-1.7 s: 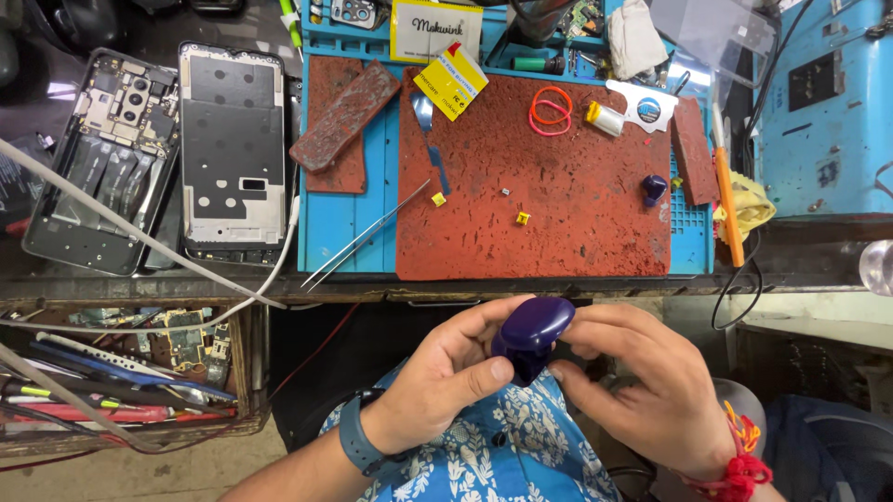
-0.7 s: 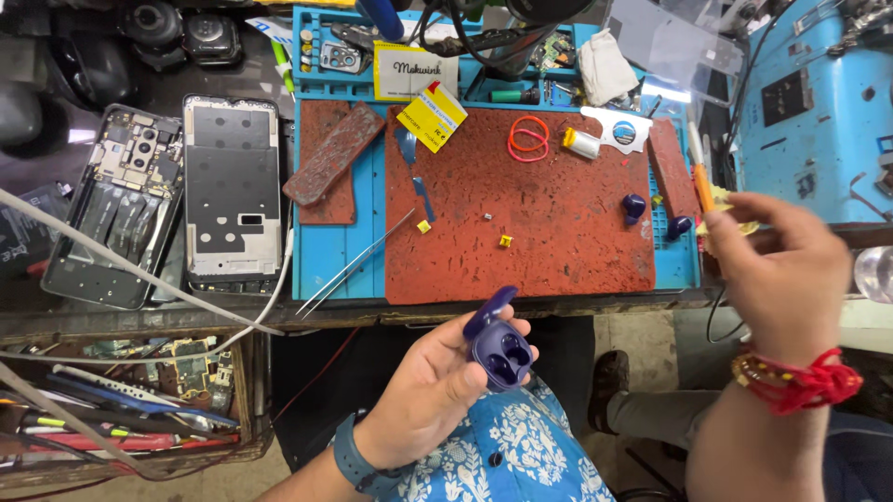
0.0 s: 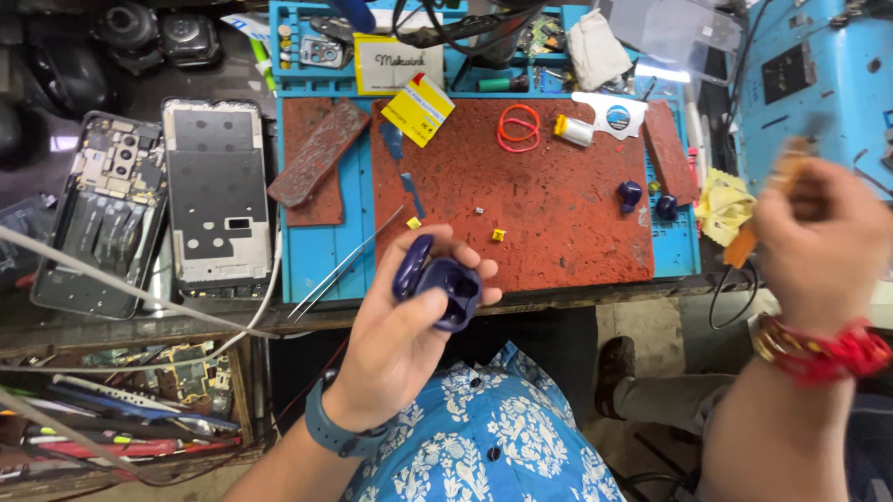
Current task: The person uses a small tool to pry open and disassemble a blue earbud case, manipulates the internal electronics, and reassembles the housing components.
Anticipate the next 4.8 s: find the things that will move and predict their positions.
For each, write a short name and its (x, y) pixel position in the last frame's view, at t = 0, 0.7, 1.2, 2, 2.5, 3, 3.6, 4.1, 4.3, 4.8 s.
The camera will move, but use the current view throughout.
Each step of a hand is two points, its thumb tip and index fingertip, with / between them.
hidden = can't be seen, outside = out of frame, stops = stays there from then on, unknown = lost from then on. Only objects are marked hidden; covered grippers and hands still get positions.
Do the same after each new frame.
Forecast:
dark blue earbud case: (442, 287) (449, 279) (413, 300) (419, 307) (427, 319) (419, 309) (430, 311) (431, 299) (413, 289) (447, 212)
orange-handled blade tool: (770, 202) (536, 333) (540, 239) (485, 276) (512, 298) (508, 293) (500, 298) (514, 279) (535, 237) (542, 182)
tiny silver connector: (479, 211) (479, 211) (479, 211) (473, 263) (469, 300) (471, 297) hidden hidden hidden hidden
left hand: (433, 294)/(449, 237) (439, 249)/(453, 243) (379, 273)/(420, 245) (440, 290)/(431, 268) (457, 310)/(446, 285) (465, 306)/(438, 277) (471, 313)/(450, 281) (466, 307)/(440, 268) (455, 289)/(427, 257) (439, 214)/(438, 179)
right hand: (768, 191)/(781, 166) (539, 342)/(525, 322) (519, 238)/(531, 226) (464, 283)/(464, 273) (479, 317)/(473, 307) (484, 307)/(475, 287) (482, 313)/(480, 296) (483, 293)/(481, 290) (499, 243)/(502, 237) (521, 186)/(517, 169)

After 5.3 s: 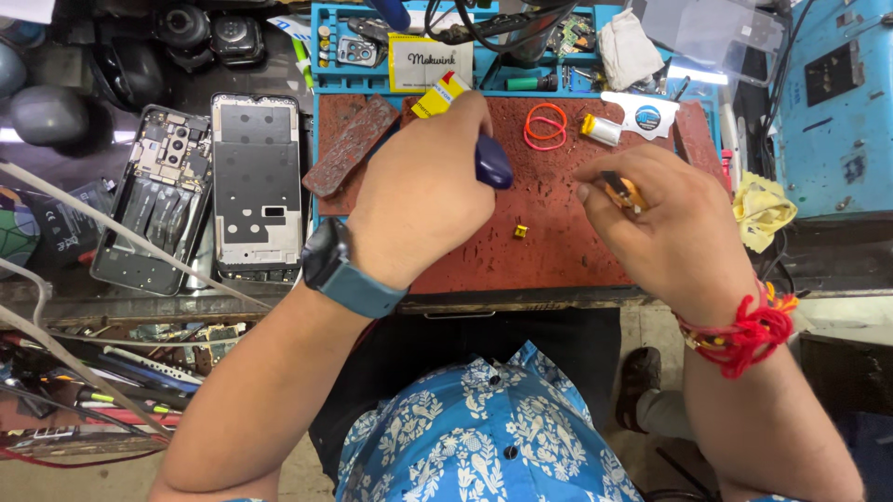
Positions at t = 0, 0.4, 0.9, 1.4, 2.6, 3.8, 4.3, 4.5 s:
dark blue earbud case: (493, 163) (473, 281) (470, 293) (472, 286) (471, 280) (474, 282) (456, 284) (472, 292)
orange-handled blade tool: (622, 192) (589, 300) (522, 327) (513, 308) (509, 305) (513, 305) (528, 305) (525, 304)
left hand: (476, 166)/(476, 132) (473, 224)/(493, 235) (463, 237)/(475, 256) (460, 236)/(471, 241) (457, 235)/(469, 233) (452, 241)/(464, 242) (438, 243)/(471, 248) (458, 249)/(492, 260)
right hand: (588, 193)/(588, 169) (588, 306)/(573, 304) (513, 333)/(525, 332) (506, 315)/(522, 318) (497, 311)/(508, 294) (506, 314)/(520, 297) (519, 308)/(534, 306) (513, 313)/(528, 303)

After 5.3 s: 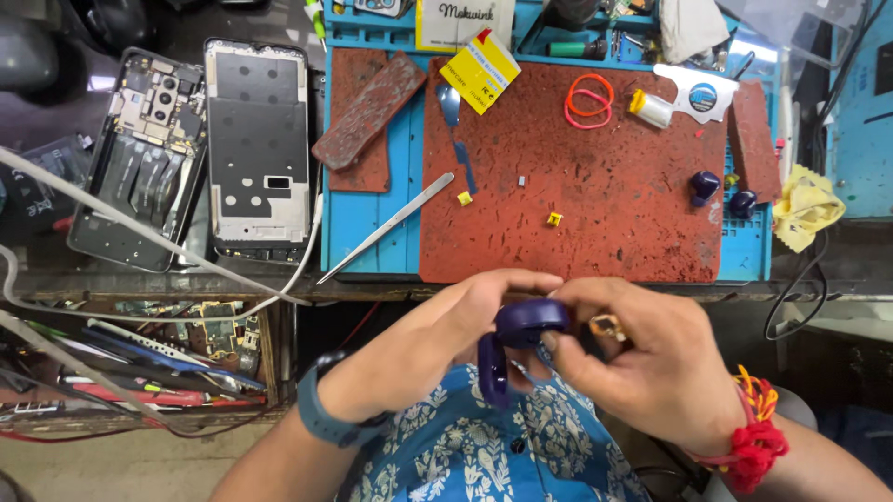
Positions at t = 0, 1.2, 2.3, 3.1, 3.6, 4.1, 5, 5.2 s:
dark blue earbud case: (523, 336) (534, 371) (524, 409) (525, 424) (526, 446) stops
orange-handled blade tool: (607, 332) (594, 356) hidden hidden hidden hidden (570, 434) (568, 428)
left hand: (491, 309)/(554, 286) (547, 306)/(577, 371) (540, 347)/(543, 414) (539, 360)/(557, 416) (530, 391)/(559, 424) (525, 395)/(557, 425) (527, 409)/(559, 425) (526, 405)/(555, 423)
right hand: (555, 341)/(559, 296) (588, 358)/(596, 352) (569, 405)/(584, 392) (584, 408)/(588, 388) (585, 425)/(589, 410) (580, 435)/(588, 419) (572, 432)/(581, 406) (564, 431)/(579, 402)

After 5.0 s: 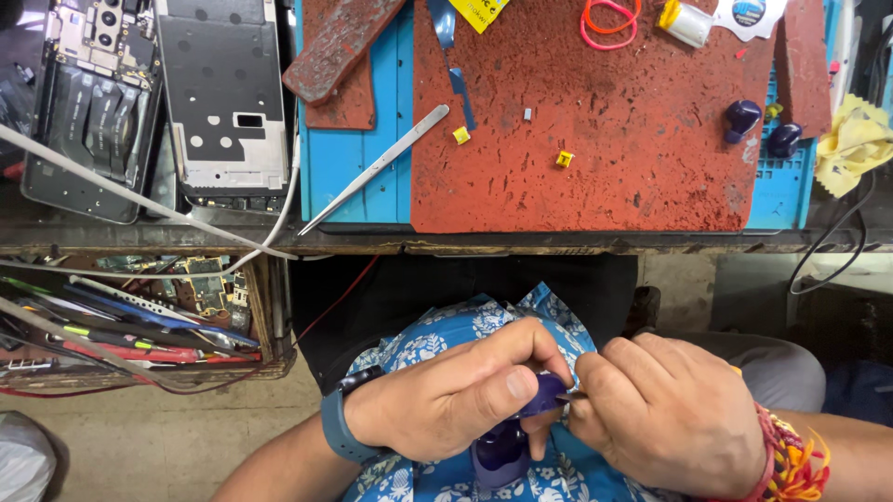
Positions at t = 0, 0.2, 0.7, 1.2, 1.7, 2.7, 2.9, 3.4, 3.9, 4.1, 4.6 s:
dark blue earbud case: (519, 421) (519, 420) (514, 421) (532, 392) (537, 413) (528, 417) (526, 415) (528, 412) (524, 409) (528, 410) (527, 396)
orange-handled blade tool: (572, 397) (570, 392) (598, 377) (627, 361) (626, 394) (580, 390) (579, 389) (573, 383) (565, 380) (565, 381) (595, 357)
left hand: (523, 376)/(560, 390) (522, 371)/(555, 387) (520, 369)/(546, 392) (490, 361)/(563, 340) (534, 338)/(572, 372) (520, 361)/(554, 382) (519, 358)/(554, 382) (518, 355)/(543, 373) (519, 347)/(541, 367) (520, 348)/(541, 367) (504, 337)/(548, 355)
right hand: (574, 396)/(586, 369) (566, 394)/(584, 364) (579, 407)/(602, 395) (564, 386)/(586, 326) (565, 401)/(584, 364) (573, 398)/(586, 390) (573, 396)/(583, 391) (565, 383)/(579, 367) (564, 392)/(584, 380) (562, 392)/(580, 375) (588, 364)/(587, 356)

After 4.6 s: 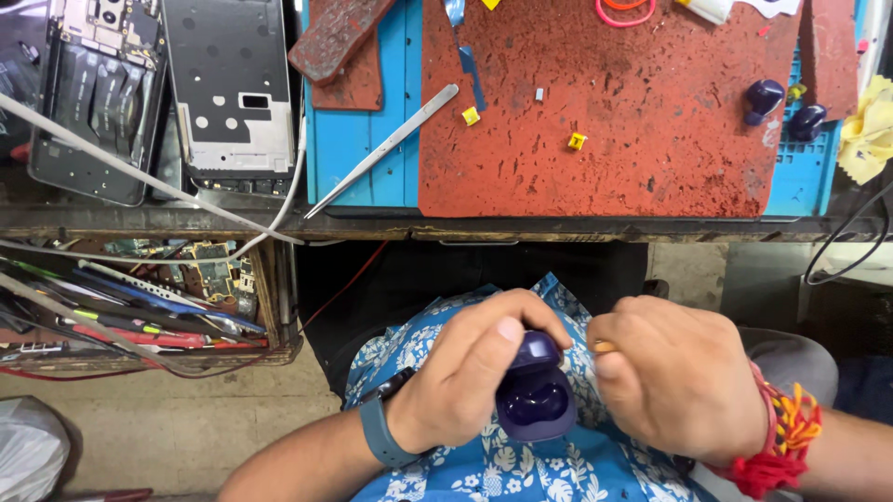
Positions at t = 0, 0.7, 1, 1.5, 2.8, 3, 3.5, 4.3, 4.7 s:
dark blue earbud case: (533, 385) (542, 364) (556, 400) (555, 400) (552, 393) (554, 393) (550, 396) stops
orange-handled blade tool: (603, 347) (614, 376) (600, 366) (588, 383) (579, 383) (576, 386) (572, 385) (578, 380) (575, 388)
left hand: (510, 325)/(555, 345) (517, 303)/(558, 328) (540, 339)/(564, 372) (539, 344)/(561, 370) (538, 344)/(553, 365) (541, 346)/(551, 366) (539, 344)/(552, 368) (532, 341)/(555, 370) (525, 342)/(555, 376)
right hand: (596, 355)/(595, 347) (562, 379)/(574, 344) (601, 382)/(595, 373) (582, 394)/(586, 379) (579, 399)/(590, 377) (582, 405)/(595, 375) (579, 409)/(594, 378) (581, 399)/(586, 384) (577, 402)/(580, 385)

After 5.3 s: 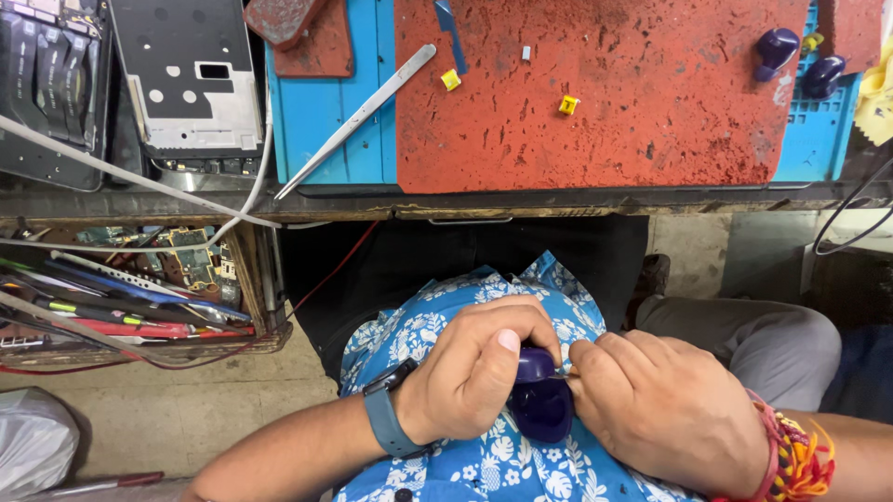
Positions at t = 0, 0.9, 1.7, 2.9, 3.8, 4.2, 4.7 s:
dark blue earbud case: (539, 390) (538, 399) (538, 295) (514, 329) (499, 386) stops
orange-handled blade tool: (569, 375) (563, 385) (635, 303) (649, 322) (560, 367) (559, 363) (558, 359)
left hand: (516, 336)/(544, 362) (528, 347)/(545, 373) (489, 259)/(557, 258) (492, 257)/(569, 304) (436, 319)/(554, 361) (435, 323)/(552, 364) (443, 326)/(546, 354)
right hand: (570, 388)/(581, 359) (576, 399)/(588, 398) (576, 336)/(592, 273) (631, 333)/(607, 295) (562, 370)/(577, 368) (563, 368)/(580, 371) (560, 361)/(578, 365)

